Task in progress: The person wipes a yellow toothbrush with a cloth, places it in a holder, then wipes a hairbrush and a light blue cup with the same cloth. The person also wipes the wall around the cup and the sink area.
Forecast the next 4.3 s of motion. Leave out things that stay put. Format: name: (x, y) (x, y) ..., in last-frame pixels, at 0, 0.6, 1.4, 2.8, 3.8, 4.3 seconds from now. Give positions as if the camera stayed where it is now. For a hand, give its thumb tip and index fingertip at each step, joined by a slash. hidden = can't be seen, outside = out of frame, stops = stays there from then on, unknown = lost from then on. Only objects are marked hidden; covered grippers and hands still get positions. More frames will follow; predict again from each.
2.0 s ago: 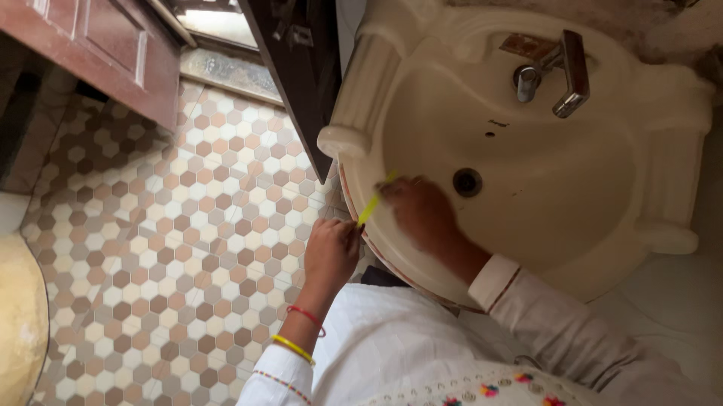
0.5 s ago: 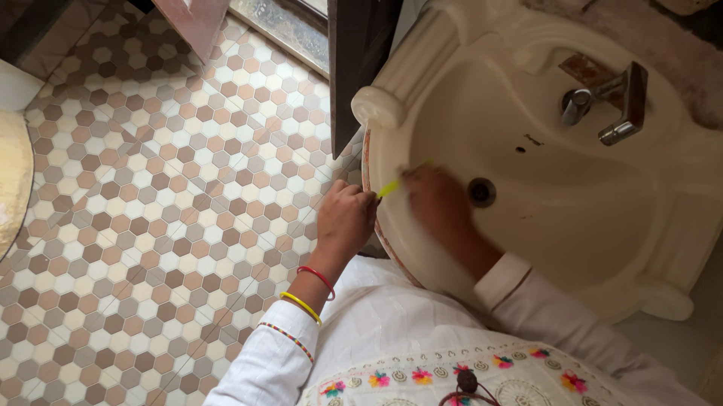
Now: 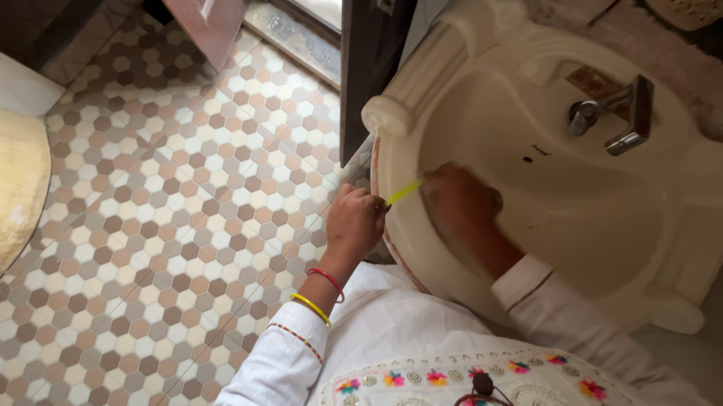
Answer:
yellow toothbrush: (402, 193) (405, 188) (403, 190) (407, 194) (407, 182) (435, 150)
grey cloth: (428, 183) (395, 199) (423, 175) (436, 176) (449, 186) (436, 214)
left hand: (385, 207)/(382, 207) (381, 205)/(377, 209) (388, 207)/(387, 212) (388, 212)/(385, 216) (383, 208)/(382, 216) (404, 200)/(396, 186)
right hand: (434, 194)/(421, 175) (405, 210)/(396, 193) (428, 202)/(413, 177) (441, 189)/(432, 167) (446, 178)/(445, 162) (420, 184)/(418, 178)

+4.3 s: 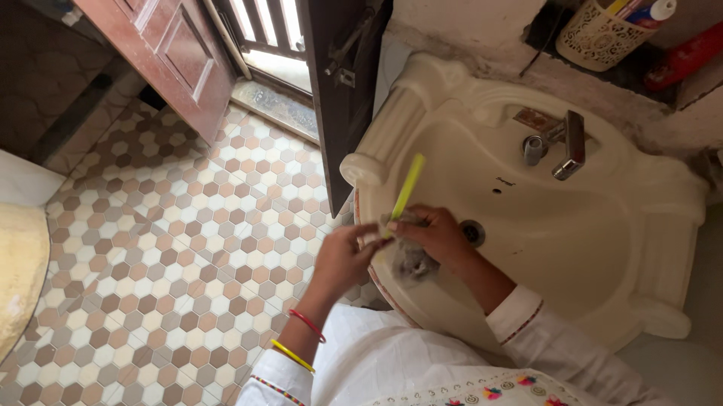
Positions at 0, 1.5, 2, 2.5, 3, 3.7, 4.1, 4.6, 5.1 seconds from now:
yellow toothbrush: (403, 196) (385, 221) (388, 222) (386, 224) (384, 207) (379, 207) (374, 205) (372, 216) (375, 216)
grey cloth: (411, 254) (390, 242) (391, 218) (396, 204) (385, 207) (380, 204) (382, 203) (376, 210) (361, 240)
left hand: (381, 243)/(373, 231) (375, 243)/(371, 237) (382, 248)/(380, 231) (376, 253)/(378, 233) (363, 248)/(375, 217) (365, 245)/(366, 212) (360, 238)/(359, 210) (360, 236)/(360, 222) (357, 238)/(358, 225)
right hand: (393, 227)/(391, 222) (394, 248)/(382, 219) (403, 236)/(392, 212) (403, 231)/(394, 197) (399, 236)/(386, 201) (396, 230)/(380, 198) (398, 227)/(382, 193) (388, 233)/(374, 215) (385, 254)/(366, 236)

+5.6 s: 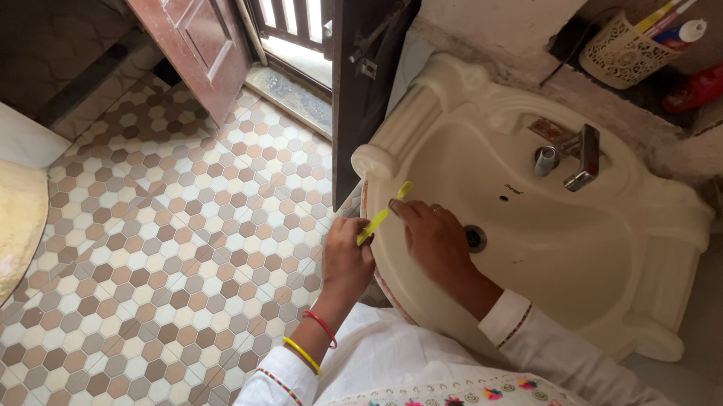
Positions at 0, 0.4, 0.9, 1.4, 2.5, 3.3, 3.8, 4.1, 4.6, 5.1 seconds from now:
yellow toothbrush: (382, 215) (380, 217) (382, 210) (382, 211) (361, 187) (375, 202) (343, 207) (320, 223) (317, 224) (331, 221)
grey cloth: (395, 206) (392, 200) (380, 218) (392, 200) (389, 253) (403, 243) (421, 263) (418, 247) (374, 241) (385, 225)
left hand: (365, 239)/(367, 226) (366, 240)/(366, 229) (365, 240)/(366, 227) (366, 240)/(367, 226) (356, 209)/(352, 208) (377, 200)/(378, 193) (329, 194)/(334, 195) (307, 214)/(310, 220) (307, 216)/(313, 223) (322, 213)/(329, 218)
right hand: (406, 231)/(392, 206) (402, 231)/(389, 203) (393, 243)/(384, 213) (401, 222)/(392, 189) (383, 223)/(379, 204) (377, 222)/(380, 215) (388, 240)/(397, 241) (399, 230)/(401, 215) (373, 245)/(359, 230) (389, 240)/(376, 222)

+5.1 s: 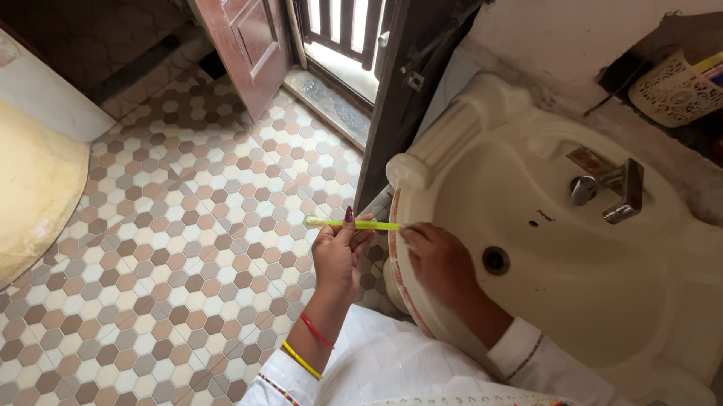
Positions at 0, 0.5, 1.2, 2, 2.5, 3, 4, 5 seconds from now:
yellow toothbrush: (355, 224) (363, 215) (360, 220) (369, 217) (371, 220) (391, 215) (374, 217) (386, 207)
grey cloth: (409, 235) (391, 225) (419, 226) (377, 221) (376, 223) (431, 260) (407, 253) (446, 286)
left hand: (347, 216)/(353, 221) (351, 209)/(355, 214) (350, 214)/(354, 219) (353, 209)/(359, 213) (354, 211)/(362, 216) (397, 214)/(392, 221) (368, 209)/(375, 210) (375, 189)/(386, 195)
right hand: (411, 250)/(401, 231) (397, 238)/(387, 219) (421, 236)/(416, 213) (385, 238)/(377, 217) (391, 238)/(381, 220) (404, 234)/(405, 223) (386, 221)/(376, 232) (419, 258)/(410, 254)

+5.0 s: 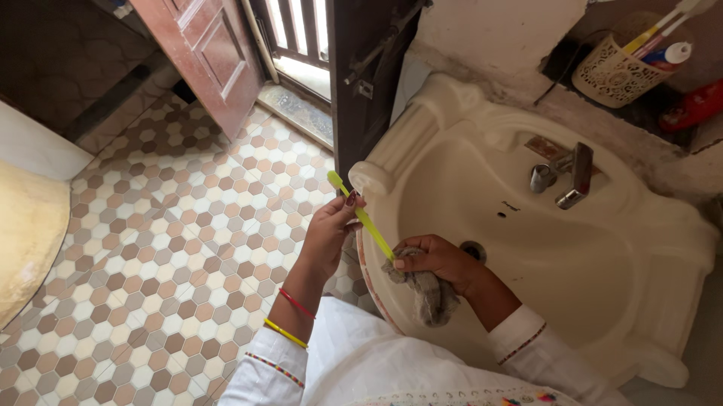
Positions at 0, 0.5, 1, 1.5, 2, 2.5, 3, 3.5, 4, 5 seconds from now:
yellow toothbrush: (363, 217) (367, 211) (373, 211) (377, 213) (368, 194) (359, 195) (374, 230) (378, 231) (381, 231) (389, 227)
grey cloth: (427, 289) (412, 245) (394, 233) (410, 248) (415, 249) (417, 258) (393, 200) (387, 221) (400, 216) (414, 224)
left hand: (351, 199)/(363, 204) (367, 203)/(377, 204) (371, 206)/(379, 204) (371, 206)/(380, 201) (366, 185)/(371, 190) (352, 182)/(357, 184) (381, 234)/(387, 216) (380, 234)/(375, 196) (377, 244)/(368, 193) (389, 235)/(372, 198)
right hand: (398, 264)/(391, 260) (396, 232)/(392, 213) (390, 234)/(380, 217) (402, 244)/(393, 230) (408, 252)/(400, 241) (406, 253)/(401, 241) (399, 216)/(389, 193) (395, 236)/(383, 215) (402, 231)/(393, 210) (416, 224)/(405, 198)

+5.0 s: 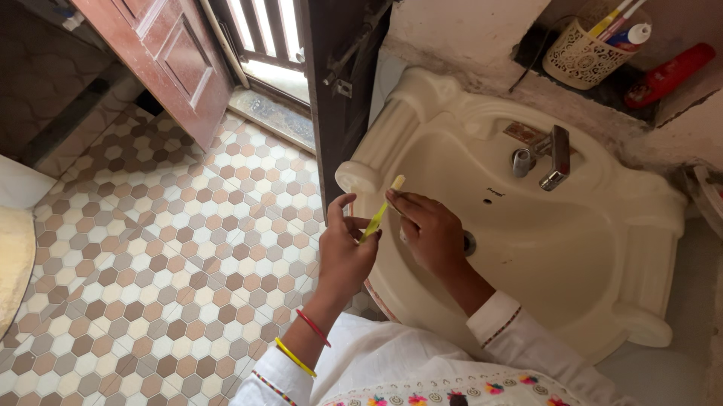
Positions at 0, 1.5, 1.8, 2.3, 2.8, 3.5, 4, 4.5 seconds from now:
yellow toothbrush: (374, 223) (395, 230) (401, 239) (427, 165) (510, 99) outside (620, 14) (602, 20)
grey cloth: (399, 218) (409, 265) (423, 266) (449, 249) (515, 209) (549, 142) (556, 134) (555, 130)
left hand: (375, 231)/(354, 197) (397, 239)/(388, 202) (405, 223)/(406, 209) (433, 144)/(437, 144) (524, 70)/(530, 68) outside outside (607, 6)/(598, 10)
right hand: (400, 217)/(387, 193) (399, 225)/(393, 222) (405, 235)/(402, 227) (426, 220)/(428, 221) (516, 164)/(515, 167) (564, 140)/(568, 121) (571, 132)/(578, 117) (566, 128)/(575, 112)

